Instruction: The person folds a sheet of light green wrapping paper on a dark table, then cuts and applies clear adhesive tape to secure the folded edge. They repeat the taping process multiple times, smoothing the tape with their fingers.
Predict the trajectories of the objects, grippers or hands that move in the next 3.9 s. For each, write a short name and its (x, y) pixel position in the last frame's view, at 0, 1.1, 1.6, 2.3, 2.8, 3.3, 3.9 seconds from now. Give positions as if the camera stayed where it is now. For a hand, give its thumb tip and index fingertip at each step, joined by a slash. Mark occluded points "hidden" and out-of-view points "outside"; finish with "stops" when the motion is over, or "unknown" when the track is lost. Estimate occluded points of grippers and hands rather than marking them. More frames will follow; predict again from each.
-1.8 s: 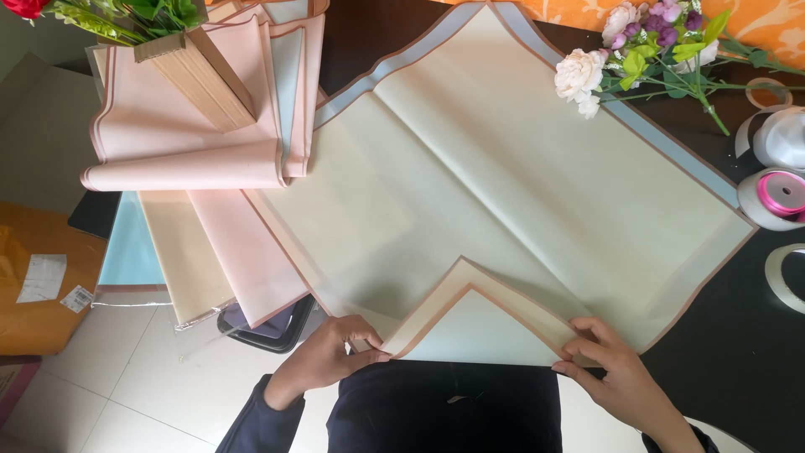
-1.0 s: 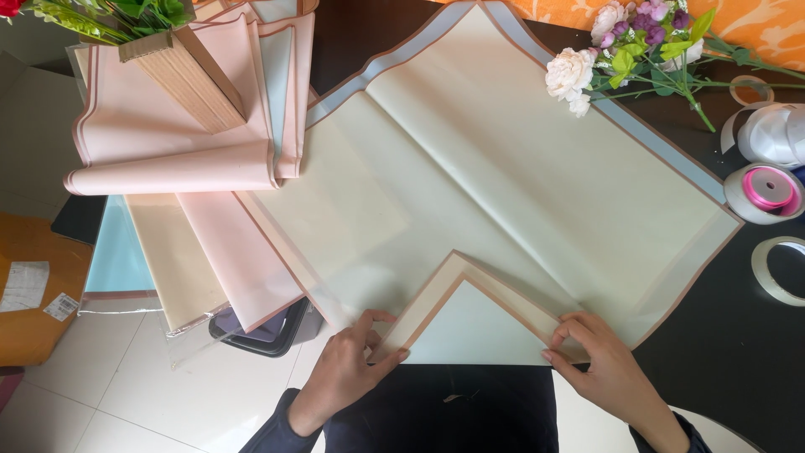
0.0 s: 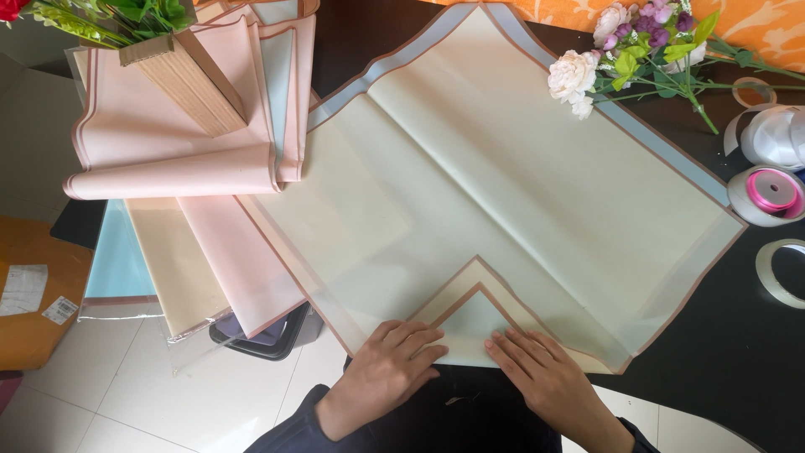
light green wrapping paper: (489, 215) (476, 203) (474, 202) (477, 203) (466, 206) stops
left hand: (439, 367)/(441, 351) (450, 284)/(465, 250) (487, 307)/(481, 261) (447, 295)/(444, 244) (471, 298)/(475, 248) stops
right hand: (514, 362)/(488, 343) (502, 269)/(504, 264) (485, 306)/(486, 262) (481, 312)/(504, 255) (477, 300)/(491, 251) (532, 297)/(567, 252) (503, 297)/(527, 251)

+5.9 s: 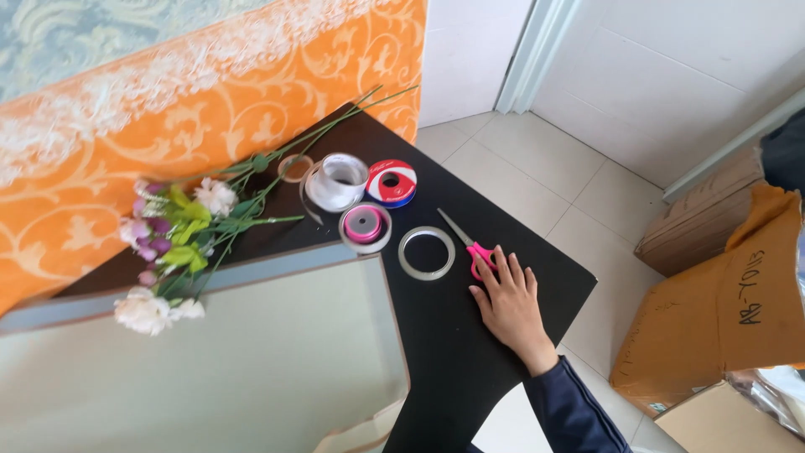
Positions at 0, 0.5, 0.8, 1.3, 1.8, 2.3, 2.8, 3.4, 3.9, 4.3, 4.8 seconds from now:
pink-handled scissors: (473, 249) (482, 268) (470, 299) outside outside outside outside stops
thin clear tape roll: (426, 253) (426, 253) (426, 253) (426, 253) (426, 253) (426, 253) (426, 253) (423, 250) (383, 324) outside outside
right hand: (472, 288)/(477, 257) (465, 295)/(488, 264) (460, 318)/(473, 290) outside outside outside outside/(308, 422) (427, 287)/(425, 267) (388, 335)/(377, 319) outside outside

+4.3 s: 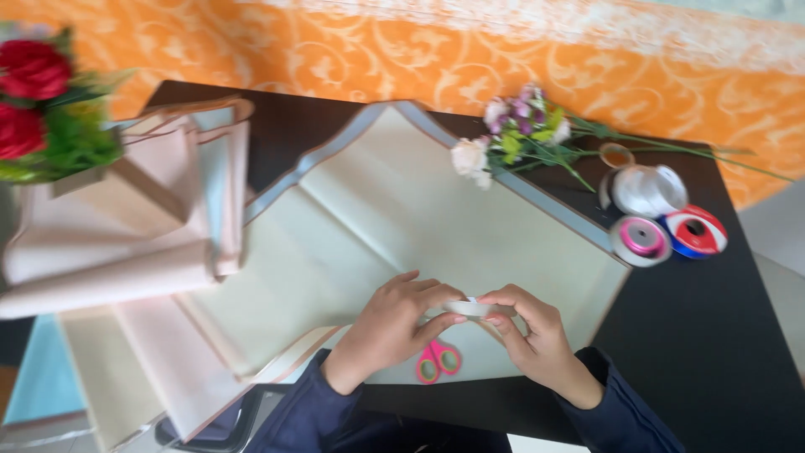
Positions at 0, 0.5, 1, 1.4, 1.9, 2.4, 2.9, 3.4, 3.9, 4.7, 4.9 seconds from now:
thin clear tape roll: (468, 308) (351, 318) (348, 313) (359, 303) (373, 312) (373, 310) (371, 313) (365, 316) (372, 330) stops
left hand: (461, 318)/(463, 304) (332, 327)/(338, 314) (337, 315)/(340, 302) (324, 302)/(331, 293) (351, 307)/(360, 296) (355, 312)/(354, 301) (336, 311)/(350, 302) (331, 323)/(344, 307) (355, 332)/(363, 323) stops
right hand: (492, 314)/(479, 302) (371, 319)/(360, 303) (368, 310)/(358, 309) (382, 310)/(381, 289) (378, 317)/(388, 304) (385, 315)/(387, 302) (381, 320)/(381, 307) (381, 325)/(386, 314) (383, 339)/(381, 331) (377, 334)/(380, 324) (378, 333)/(381, 326)

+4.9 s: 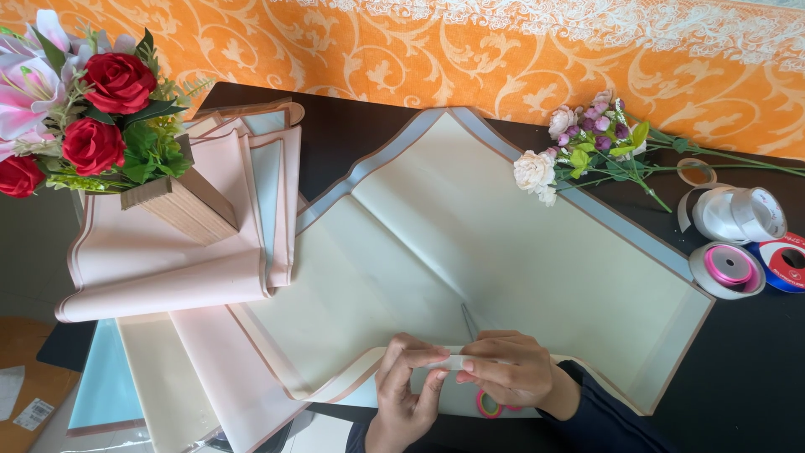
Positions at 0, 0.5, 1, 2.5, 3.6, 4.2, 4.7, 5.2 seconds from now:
thin clear tape roll: (450, 362) (450, 358) (453, 357) (437, 336) (453, 384) (458, 395) (457, 394) (464, 405)
left hand: (440, 368)/(443, 357) (440, 360)/(444, 352) (441, 360)/(442, 352) (464, 362)/(434, 357) (477, 393)/(481, 359) (487, 402)/(479, 359) (487, 404)/(479, 355) (474, 403)/(478, 359)
right hand: (459, 372)/(466, 367) (462, 350)/(455, 356) (461, 356)/(461, 362) (464, 344)/(464, 344) (479, 348)/(473, 349) (473, 356)/(466, 339) (472, 354)/(463, 335) (472, 349)/(462, 323)

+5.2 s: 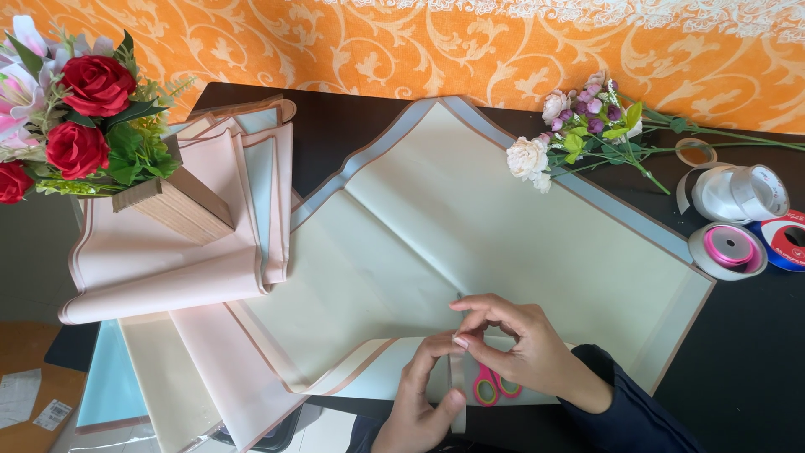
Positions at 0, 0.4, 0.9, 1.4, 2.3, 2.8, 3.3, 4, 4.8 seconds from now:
pink-handled scissors: (484, 369) (484, 369) (498, 362) (507, 360) (563, 400) (558, 390) (551, 374) (546, 363) (588, 376)
thin clear tape roll: (454, 393) (456, 402) (488, 428) (484, 430) (467, 406) (463, 408) (462, 412) (457, 403) (478, 410)
small piece of clear tape: hidden hidden hidden hidden hidden hidden hidden (465, 337) (498, 341)
left hand: (462, 390)/(468, 347) (466, 365)/(470, 367) (501, 401)/(498, 377) (493, 395)/(489, 372) (477, 368)/(479, 351) (476, 369)/(476, 350) (480, 375)/(477, 352) (465, 353)/(476, 349) (496, 362)/(505, 349)
right hand: (462, 338)/(451, 311) (481, 325)/(468, 295) (491, 387)/(487, 361) (502, 381)/(494, 346) (568, 423)/(547, 393) (573, 427)/(534, 382) (573, 384)/(528, 366) (568, 375)/(524, 355) (611, 401)/(574, 373)

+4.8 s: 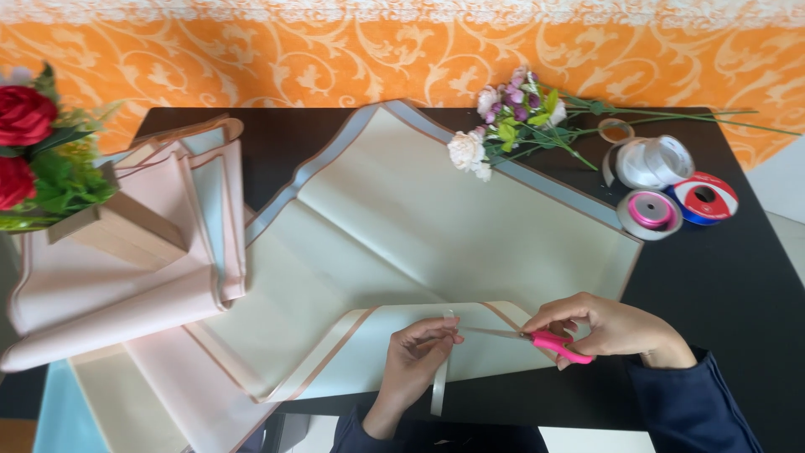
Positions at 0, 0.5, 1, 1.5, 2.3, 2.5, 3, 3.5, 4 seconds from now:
pink-handled scissors: (531, 336) (568, 301) stops
thin clear tape roll: (439, 385) (507, 383) (525, 377) (559, 380) (614, 356) stops
small piece of clear tape: (450, 317) (536, 310) (555, 302) (568, 291) (600, 321) (599, 321) (607, 324) (597, 301) (469, 306)
left hand: (450, 337)/(457, 324) (532, 337)/(545, 317) (551, 334)/(561, 306) (579, 347)/(575, 292) (602, 353)/(603, 326) (602, 354)/(604, 328) (602, 356)/(611, 333) (575, 347)/(580, 329) (416, 336)/(410, 319)
right hand: (556, 356)/(522, 337) (584, 321)/(567, 300) (565, 324)/(554, 310) (574, 348)/(571, 318) (645, 342)/(635, 321) (645, 338)/(637, 318) (606, 320)/(593, 318) (602, 298)/(593, 306) (476, 329)/(469, 309)

